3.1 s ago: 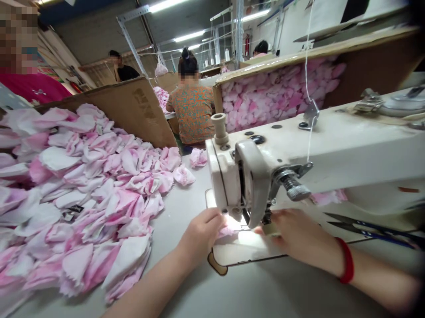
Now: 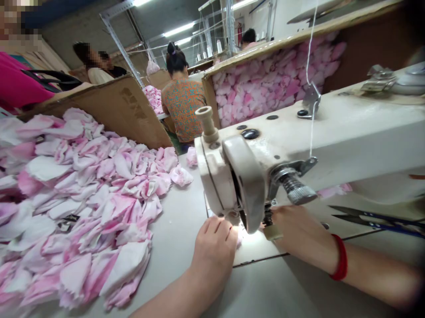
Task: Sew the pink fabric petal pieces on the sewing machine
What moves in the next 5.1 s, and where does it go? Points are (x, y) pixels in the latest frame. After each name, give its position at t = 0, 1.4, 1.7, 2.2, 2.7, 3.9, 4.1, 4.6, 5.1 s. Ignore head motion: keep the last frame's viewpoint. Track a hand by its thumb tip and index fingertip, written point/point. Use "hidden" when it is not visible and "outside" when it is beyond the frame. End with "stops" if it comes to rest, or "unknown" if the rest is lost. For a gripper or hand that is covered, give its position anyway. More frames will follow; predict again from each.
metal tweezers: hidden hidden hidden hidden (294, 194) outside outside (296, 252) (280, 224)
round pink and white fabric piece: (236, 240) (232, 227) (227, 222) (225, 220) (229, 220) (221, 237) (221, 237) (221, 237) (229, 224)
small pink fabric petal: hidden hidden hidden hidden hidden (237, 308) (237, 309) (260, 242) (248, 230)
left hand: (228, 234)/(237, 234) (228, 225)/(232, 234) (230, 229)/(237, 228) (230, 228)/(234, 233) (228, 237)/(239, 228) outside/(234, 268) outside/(227, 278) (229, 274)/(236, 268) (217, 221)/(220, 227)
right hand: (263, 219)/(269, 229) (264, 219)/(268, 223) (263, 219)/(271, 228) (263, 216)/(273, 227) (290, 192)/(291, 189) outside outside (297, 263)/(297, 264) (274, 227)/(283, 235)

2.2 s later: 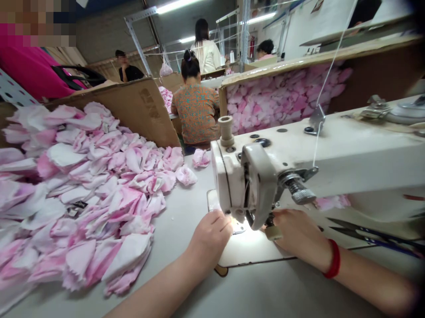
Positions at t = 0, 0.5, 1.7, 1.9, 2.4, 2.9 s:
metal tweezers: hidden (295, 202) (291, 314) (285, 312) (293, 255) (280, 228)
round pink and white fabric piece: (227, 220) (231, 221) (225, 234) (225, 234) (225, 234) (232, 223)
small pink fabric petal: hidden hidden (237, 297) (236, 298) (260, 243) (248, 232)
left hand: (231, 228)/(235, 233) (229, 236)/(240, 229) outside/(236, 261) (243, 314)/(228, 270) (229, 268)/(236, 264) (220, 219)/(222, 226)
right hand: (263, 220)/(272, 232) (291, 200)/(293, 198) outside outside/(289, 315) (294, 264)/(294, 267) (273, 231)/(281, 240)

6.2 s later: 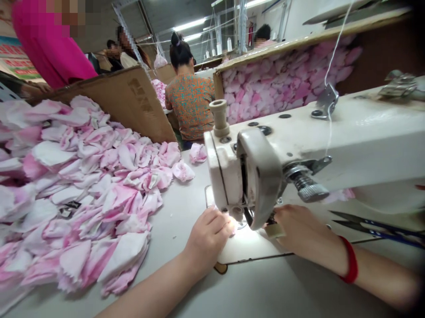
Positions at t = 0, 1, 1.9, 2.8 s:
metal tweezers: hidden hidden (249, 238) (242, 264)
round pink and white fabric piece: (230, 226) (226, 217) (230, 237) (236, 240)
left hand: (233, 230)/(238, 230) (229, 228)/(232, 228) (224, 230)/(230, 233) (233, 229)/(234, 235)
right hand: (263, 221)/(275, 234) (270, 212)/(274, 224) (250, 237)/(256, 237) (246, 254)/(233, 241)

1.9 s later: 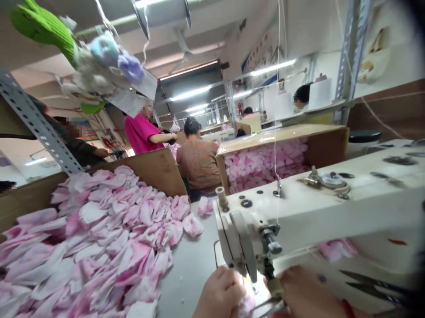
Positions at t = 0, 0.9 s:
metal tweezers: (267, 307) outside
round pink and white fabric piece: (246, 300) (254, 309)
left hand: (239, 292)/(246, 298) (249, 294)/(251, 303)
right hand: (268, 305)/(274, 306) outside/(251, 311)

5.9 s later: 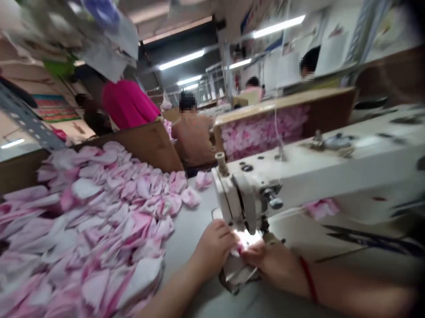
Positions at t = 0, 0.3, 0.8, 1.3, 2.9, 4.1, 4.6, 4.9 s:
metal tweezers: (244, 274) (249, 279) (251, 288) (255, 285) (264, 257) (269, 243) (263, 243) (261, 243)
round pink and white fabric piece: (238, 248) (241, 250) (239, 250) (240, 252) (242, 243) (237, 238) (239, 239) (241, 242)
left hand: (233, 242)/(241, 246) (238, 245)/(245, 247) (240, 244)/(244, 246) (241, 246)/(245, 248) (242, 248)/(248, 243) (238, 243)/(238, 247) (246, 247)/(242, 248) (247, 252)/(245, 252)
right hand: (248, 260)/(242, 260) (256, 262)/(251, 265) (260, 269)/(243, 259) (260, 269)/(245, 257) (267, 256)/(267, 254) (267, 235)/(267, 235) (272, 233)/(276, 238) (270, 241)/(277, 248)

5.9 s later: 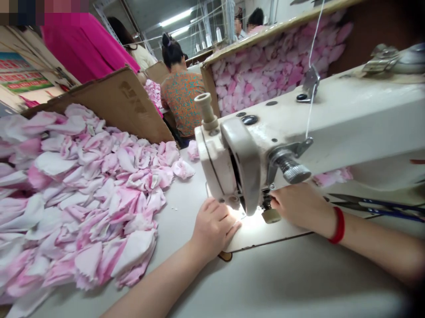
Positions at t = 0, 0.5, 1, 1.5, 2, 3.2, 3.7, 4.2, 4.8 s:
metal tweezers: (254, 214) (254, 214) (257, 216) (257, 213) (258, 211) hidden hidden hidden (242, 317)
round pink and white fabric piece: (230, 210) (220, 204) (221, 204) (221, 206) (219, 203) (221, 205) (222, 205) (221, 212) outside
left hand: (241, 221)/(237, 221) (233, 222)/(240, 219) (233, 224)/(243, 224) (232, 225)/(239, 221) (234, 224)/(238, 223) (236, 221)/(237, 220) (235, 221)/(238, 220) (230, 234)/(236, 234) outside/(156, 302)

